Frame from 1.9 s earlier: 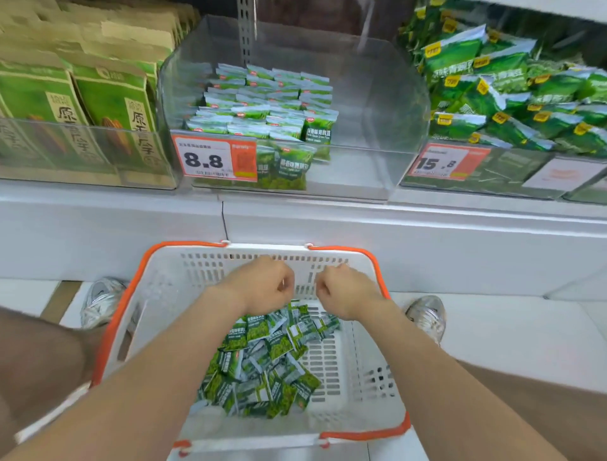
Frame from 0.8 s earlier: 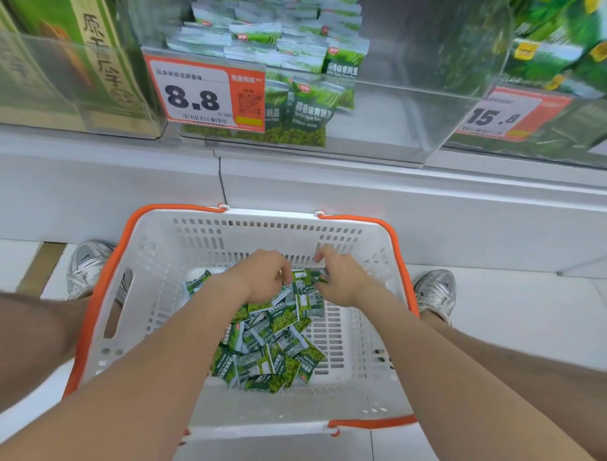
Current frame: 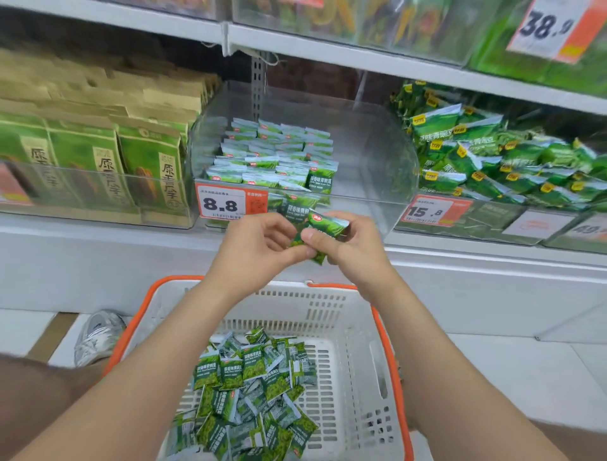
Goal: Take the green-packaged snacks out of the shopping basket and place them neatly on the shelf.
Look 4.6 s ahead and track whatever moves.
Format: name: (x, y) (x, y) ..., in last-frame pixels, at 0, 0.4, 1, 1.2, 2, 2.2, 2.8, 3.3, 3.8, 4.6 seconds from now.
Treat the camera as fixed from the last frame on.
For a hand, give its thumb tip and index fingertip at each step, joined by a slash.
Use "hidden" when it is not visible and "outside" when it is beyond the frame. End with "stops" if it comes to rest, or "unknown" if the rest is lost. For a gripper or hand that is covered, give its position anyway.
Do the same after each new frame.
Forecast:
small green pea snack packet: (324, 233) (346, 157) (319, 179) (320, 179) (323, 180) (323, 180) (323, 180) (323, 180) (323, 180) hidden
small green pea snack packet: hidden hidden hidden hidden hidden hidden hidden (239, 339) (276, 286) (324, 183)
left hand: (316, 251)/(297, 238) (305, 195)/(300, 167) (286, 219)/(299, 190) (290, 220)/(300, 188) (254, 323)/(255, 326) (244, 336)/(244, 343) (227, 351)/(228, 363) (217, 337)/(234, 323) (280, 316)/(259, 299) (324, 219)/(317, 205)
right hand: (306, 236)/(310, 234) (337, 158)/(348, 143) (318, 189)/(336, 167) (316, 181)/(346, 157) (296, 330)/(291, 332) (294, 364)/(281, 353) (263, 369)/(251, 343) (243, 345)/(243, 338) (273, 297)/(273, 287) (326, 192)/(332, 174)

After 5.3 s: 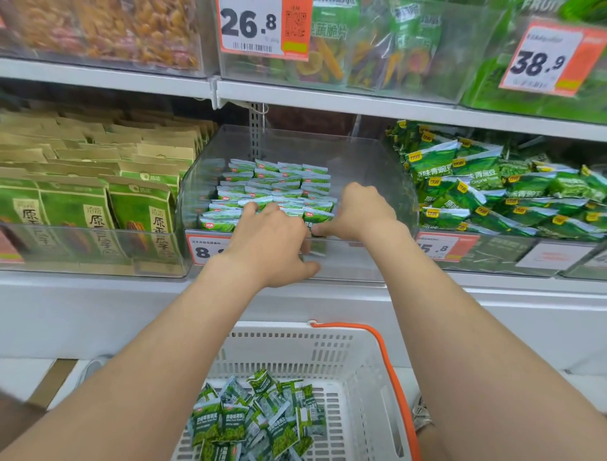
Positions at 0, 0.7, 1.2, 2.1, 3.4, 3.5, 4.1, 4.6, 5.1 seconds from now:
small green pea snack packet: hidden hidden hidden (278, 367) (314, 228) stops
left hand: (321, 260)/(303, 250) (282, 397)/(269, 404) (262, 441)/(250, 444) (275, 359)/(273, 357) (281, 256)/(279, 248) (281, 257)/(280, 248) (274, 269)/(285, 261) (278, 396)/(285, 407) (276, 417)/(278, 431)
right hand: (313, 228)/(345, 212) (305, 386)/(313, 394) outside (274, 369)/(280, 375) (326, 231)/(320, 222) (328, 232)/(326, 218) (316, 265)/(320, 267) outside outside

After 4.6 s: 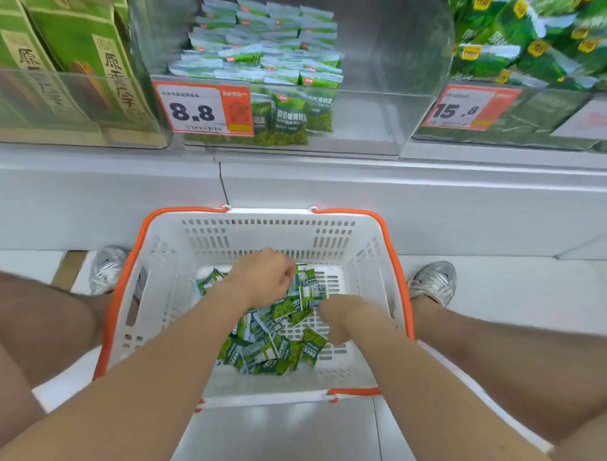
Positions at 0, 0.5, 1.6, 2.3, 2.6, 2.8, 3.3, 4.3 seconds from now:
small green pea snack packet: (312, 346) (307, 352) (287, 285) (286, 173) (332, 9) (331, 56) (318, 91) (324, 110)
left hand: (281, 273)/(288, 283) (280, 291)/(282, 302) (280, 272)/(273, 280) (260, 130)/(262, 158) (230, 41)/(243, 39) (229, 41)/(247, 44) (249, 54)/(239, 84) (273, 268)/(268, 276)
right hand: (336, 331)/(334, 325) (329, 352)/(313, 335) (296, 302)/(302, 291) (292, 184)/(283, 169) (336, 35)/(343, 3) (333, 66)/(333, 48) (319, 99)/(333, 83) (321, 278)/(325, 287)

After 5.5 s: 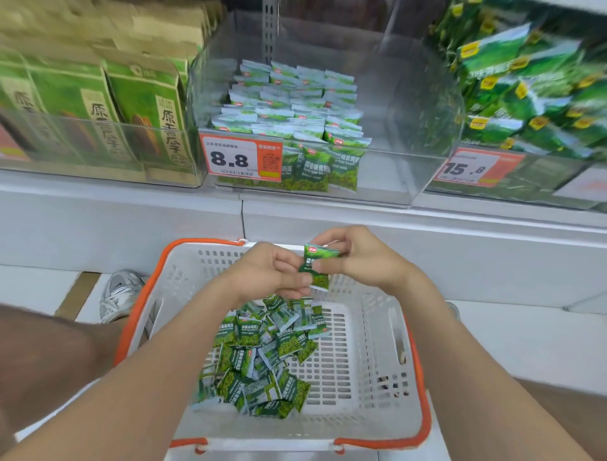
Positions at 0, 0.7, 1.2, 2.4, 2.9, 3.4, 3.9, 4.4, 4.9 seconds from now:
small green pea snack packet: (319, 265) (386, 107) (353, 161) (351, 168) stops
small green pea snack packet: hidden hidden hidden hidden hidden hidden (319, 312) (331, 264) (389, 97)
left hand: (308, 284)/(304, 271) (307, 152)/(312, 134) (338, 154)/(317, 161) (310, 190)/(310, 184) (280, 350)/(278, 355) (271, 351)/(290, 347) (322, 296)/(327, 300) (321, 277)/(328, 271) (335, 122)/(347, 98)
right hand: (314, 269)/(312, 251) (384, 105)/(389, 80) (368, 135)/(351, 142) (336, 165)/(328, 168) (340, 343)/(342, 346) (334, 337)/(333, 337) (323, 335)/(329, 301) (335, 258)/(331, 261) (401, 86)/(413, 78)

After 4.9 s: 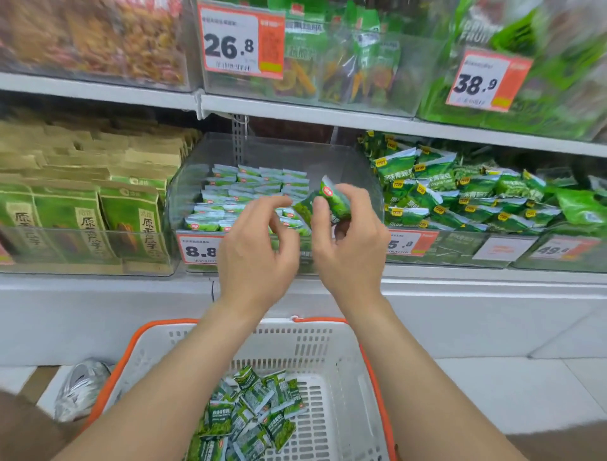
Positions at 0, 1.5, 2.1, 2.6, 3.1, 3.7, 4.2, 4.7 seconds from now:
small green pea snack packet: (321, 202) (315, 184) stops
small green pea snack packet: hidden hidden hidden hidden hidden outside (286, 359) (303, 308)
left hand: (280, 224)/(288, 207) (307, 201)/(296, 179) (297, 184)/(297, 180) (298, 302)/(283, 298) (250, 446)/(247, 454) outside (279, 352)/(281, 364) (284, 311)/(290, 311)
right hand: (324, 200)/(332, 194) (326, 185)/(328, 174) (322, 181)/(323, 177) (315, 294)/(307, 293) (309, 416)/(310, 419) (303, 411)/(299, 414) (294, 351)/(291, 356) (298, 305)/(301, 311)

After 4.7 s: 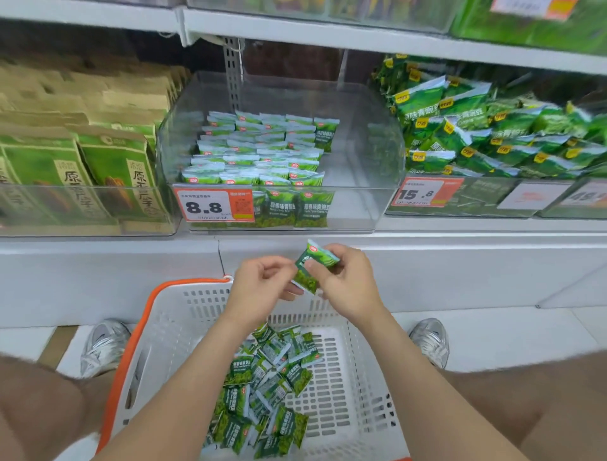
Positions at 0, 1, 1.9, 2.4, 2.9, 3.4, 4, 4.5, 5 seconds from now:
small green pea snack packet: (314, 265) hidden (323, 140) stops
small green pea snack packet: hidden hidden hidden hidden (297, 373) (297, 373) (282, 378) (274, 342) (283, 268)
left hand: (295, 268)/(301, 269) (298, 176)/(296, 143) (298, 179)/(297, 146) (299, 155)/(292, 141) (290, 278)/(284, 283) (261, 379)/(259, 385) (259, 387)/(258, 397) (265, 327)/(268, 337) (268, 238)/(268, 270)
right hand: (309, 262)/(313, 268) (345, 136)/(351, 122) (318, 135)/(331, 135) (326, 111)/(324, 114) (310, 276)/(320, 283) (320, 379)/(317, 381) (284, 393)/(294, 373) (279, 363)/(278, 342) (278, 257)/(286, 273)

